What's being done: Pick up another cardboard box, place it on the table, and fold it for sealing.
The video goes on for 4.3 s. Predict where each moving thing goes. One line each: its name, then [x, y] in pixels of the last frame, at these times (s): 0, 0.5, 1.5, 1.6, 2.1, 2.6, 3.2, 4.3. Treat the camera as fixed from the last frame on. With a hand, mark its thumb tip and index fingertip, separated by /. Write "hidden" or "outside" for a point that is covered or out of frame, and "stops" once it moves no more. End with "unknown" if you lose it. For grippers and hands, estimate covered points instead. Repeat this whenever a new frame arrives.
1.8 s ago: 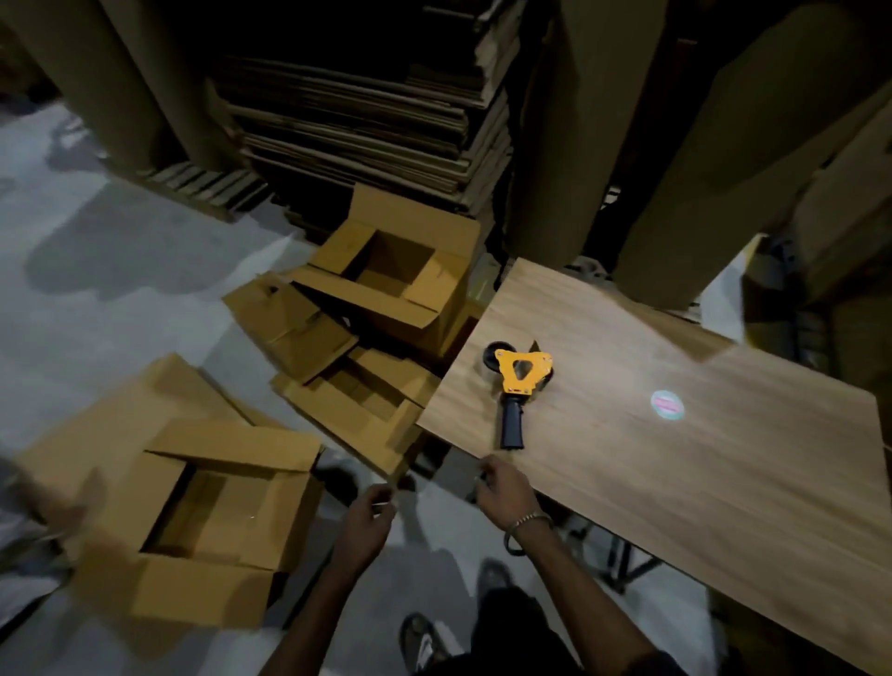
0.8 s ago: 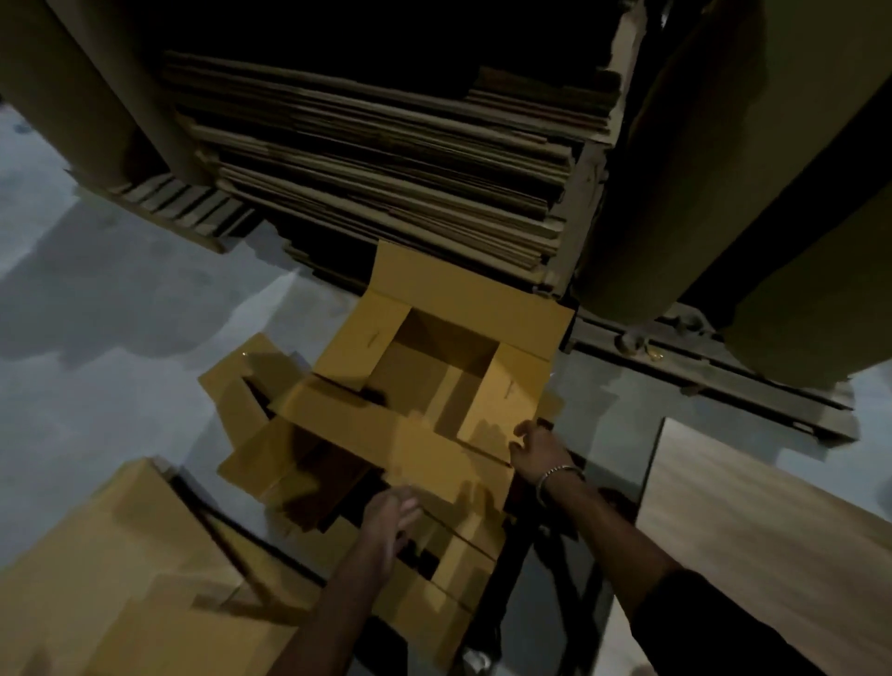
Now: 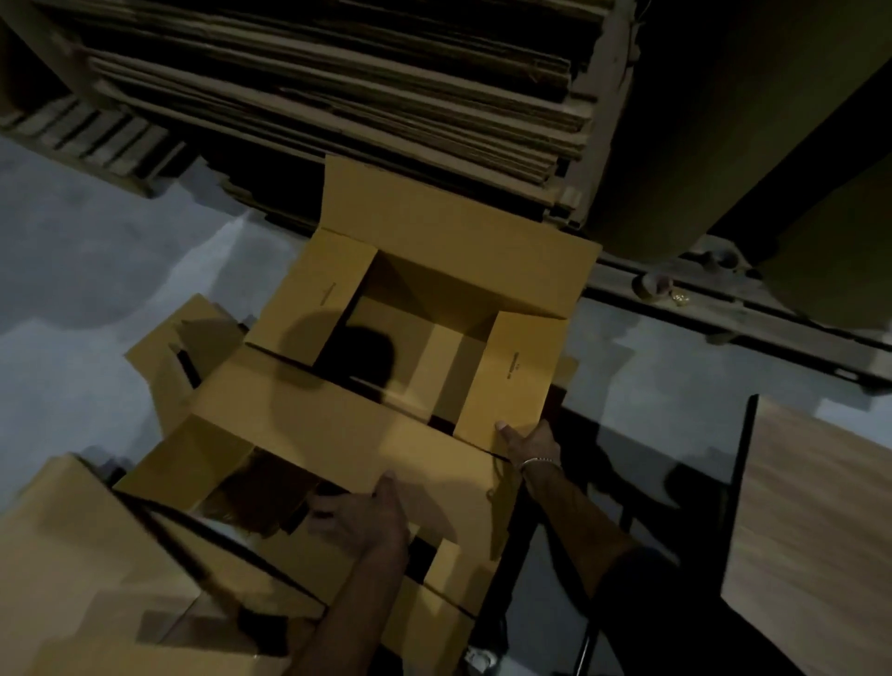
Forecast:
left hand: [393, 471]/[321, 492] [346, 499]/[328, 483] unknown
right hand: [498, 422]/[527, 427] [524, 471]/[541, 479] unknown

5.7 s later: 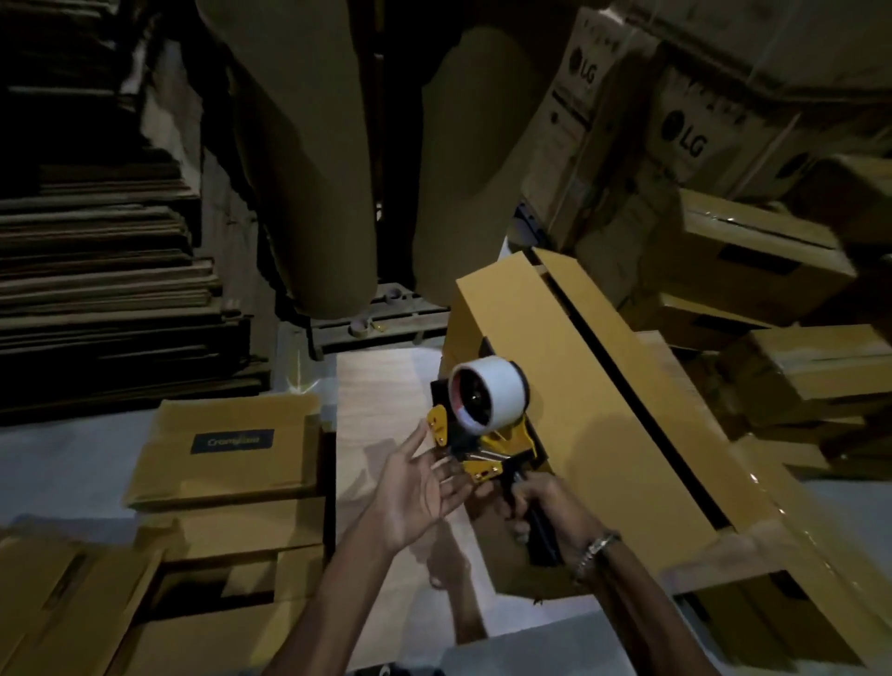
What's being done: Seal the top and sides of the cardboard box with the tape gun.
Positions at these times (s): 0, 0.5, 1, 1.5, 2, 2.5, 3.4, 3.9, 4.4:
yellow and black tape gun: [491, 435] [646, 407] [648, 349] [599, 300] [560, 254] [555, 258] [552, 255] [557, 262] [561, 279]
left hand: [436, 422]/[469, 445] [563, 409]/[569, 405] [579, 338]/[590, 331] [544, 292]/[548, 294] [518, 263]/[521, 263] [506, 262]/[512, 258] [515, 264]/[515, 264] [511, 264]/[512, 266] [523, 265]/[511, 269]
right hand: [515, 514]/[497, 503] [681, 490]/[639, 480] [650, 396]/[644, 399] [588, 348]/[580, 352] [546, 297]/[544, 292] [543, 298]/[543, 294] [545, 297]/[544, 296] [559, 293]/[566, 315] [562, 316]/[570, 332]

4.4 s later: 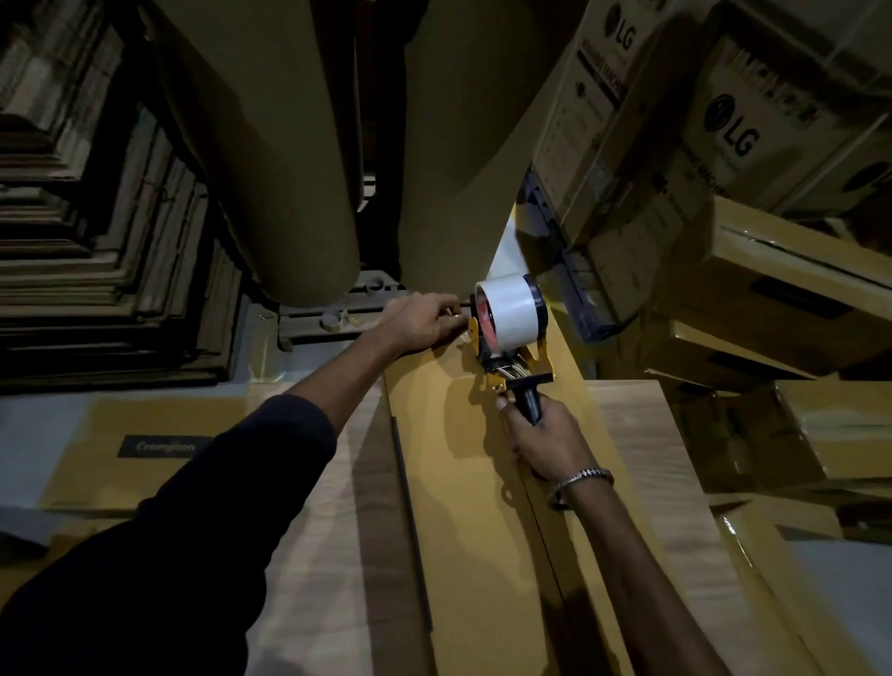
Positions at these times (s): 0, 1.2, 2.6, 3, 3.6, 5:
yellow and black tape gun: [510, 344] [535, 422] [607, 617] outside outside outside
left hand: [469, 311]/[458, 310] [481, 396]/[496, 367] [526, 546]/[549, 506] [537, 578]/[567, 538] [584, 670]/[600, 610] outside/[623, 635]
right hand: [500, 402]/[512, 423] [522, 498]/[538, 516] outside outside outside outside

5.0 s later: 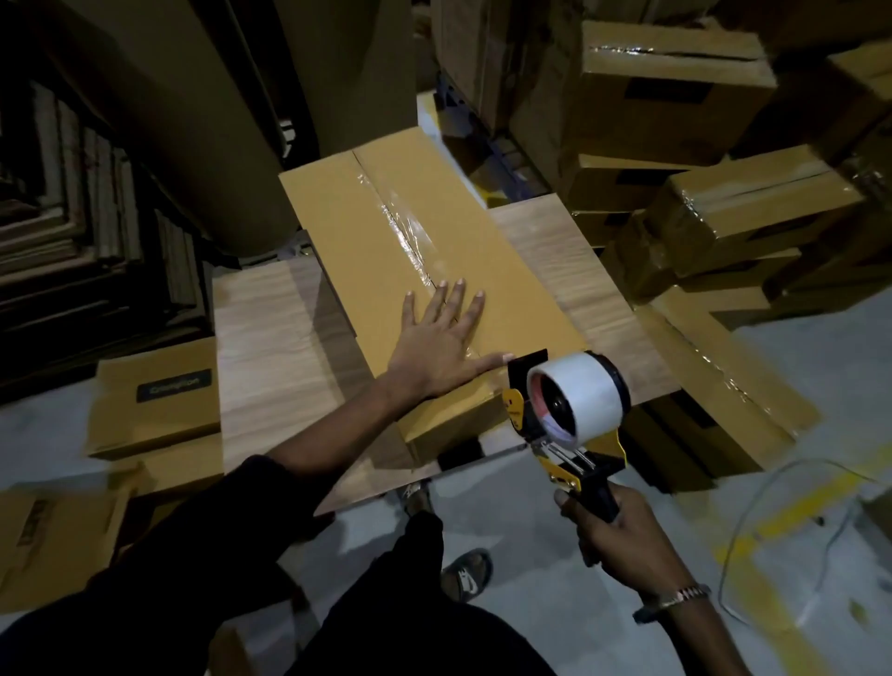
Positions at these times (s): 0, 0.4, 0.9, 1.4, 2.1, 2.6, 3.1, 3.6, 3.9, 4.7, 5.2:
brown cardboard box: [425, 290] [425, 290] [425, 290] [425, 290] [432, 292] [503, 298] [527, 290] [520, 290] stops
yellow and black tape gun: [571, 425] [569, 428] [538, 500] [606, 455] [592, 269] [618, 370] [545, 353] [446, 314] [448, 309] [469, 298] [389, 268]
left hand: [506, 352]/[480, 289] [503, 370]/[492, 303] [504, 367]/[493, 301] [519, 389]/[523, 340] [456, 393]/[365, 362] [416, 345]/[396, 276] [413, 275]/[413, 276] [379, 316]/[400, 316] [379, 315]/[407, 315] [385, 344]/[414, 329] [335, 298]/[345, 291]
right hand: [556, 497]/[579, 525] [543, 505]/[555, 526] [528, 577]/[535, 585] [568, 522]/[576, 537] [560, 328]/[562, 332] [541, 420]/[542, 413] [488, 422]/[481, 423] [398, 391]/[406, 404] [405, 388]/[404, 397] [445, 381]/[438, 386] [390, 342]/[394, 345]

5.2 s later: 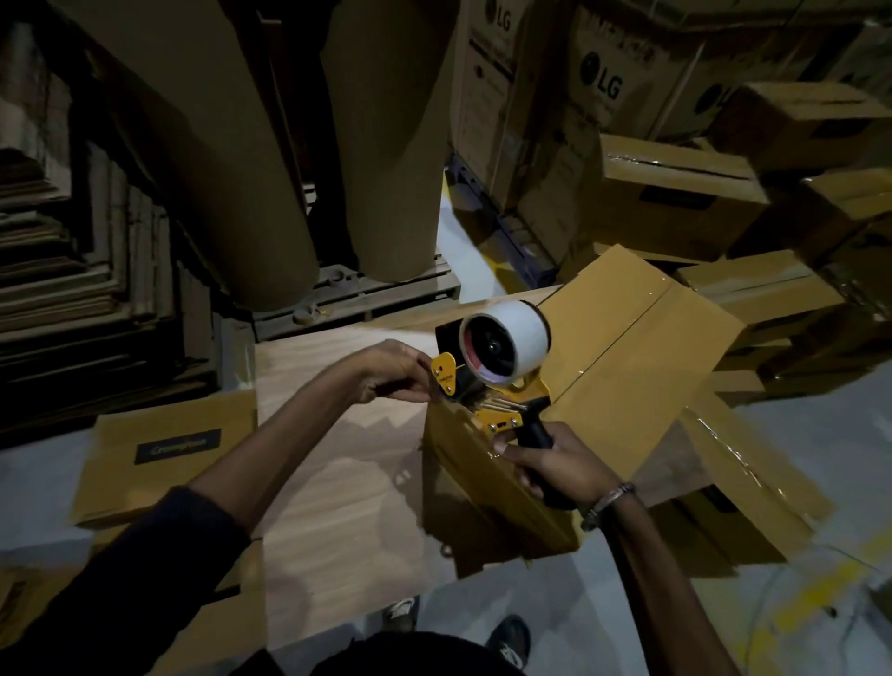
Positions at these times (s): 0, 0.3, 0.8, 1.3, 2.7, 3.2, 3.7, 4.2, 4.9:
yellow and black tape gun: [496, 374] [467, 367] [470, 368] [468, 368] [505, 403] [496, 423] [530, 454] [551, 482] [555, 472]
left hand: [429, 394]/[439, 387] [410, 387]/[420, 380] [424, 391]/[422, 381] [426, 402]/[430, 382] [439, 399]/[449, 393] [437, 403]/[442, 390] [452, 428]/[471, 422] [460, 435]/[472, 419] [488, 470]/[493, 455]
right hand: [500, 447]/[498, 449] [465, 432]/[467, 435] [465, 435]/[466, 437] [467, 436]/[468, 438] [522, 483]/[515, 484] [514, 494]/[518, 496] [534, 524]/[551, 543] [569, 566]/[587, 577] [568, 561]/[565, 560]

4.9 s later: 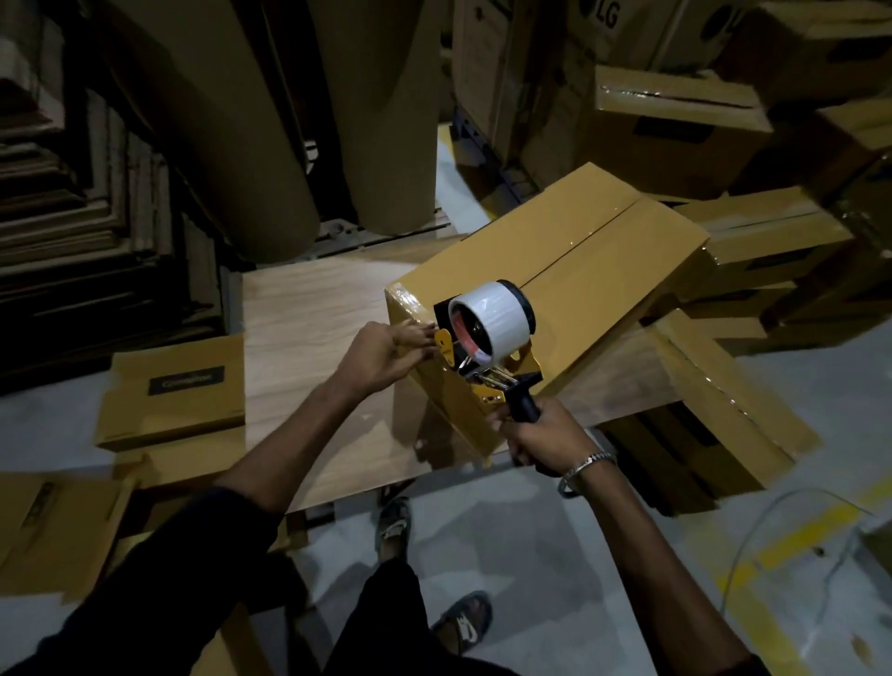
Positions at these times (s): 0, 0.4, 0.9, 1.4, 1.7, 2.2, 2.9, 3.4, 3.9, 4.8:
brown cardboard box: [544, 295] [544, 295] [544, 295] [544, 295] [544, 295] [544, 295] [547, 289] [550, 294] [545, 295] [529, 349]
yellow and black tape gun: [489, 348] [515, 384] [527, 401] [554, 433] [563, 455] [576, 502] [542, 313] [548, 319] [549, 319] [551, 282]
left hand: [431, 351]/[437, 339] [442, 354]/[442, 341] [451, 369]/[466, 353] [465, 385]/[464, 358] [469, 389]/[467, 358] [492, 409]/[467, 341] [490, 351]/[441, 351] [379, 272]/[363, 283] [502, 373]/[450, 367] [342, 305]/[347, 302]
right hand: [497, 426]/[494, 426] [529, 460]/[532, 460] [541, 476]/[548, 478] [562, 506]/[574, 515] [563, 527]/[574, 535] [574, 588]/[573, 583] [535, 373]/[546, 364] [537, 379]/[551, 377] [536, 374]/[543, 367] [534, 346]/[539, 344]

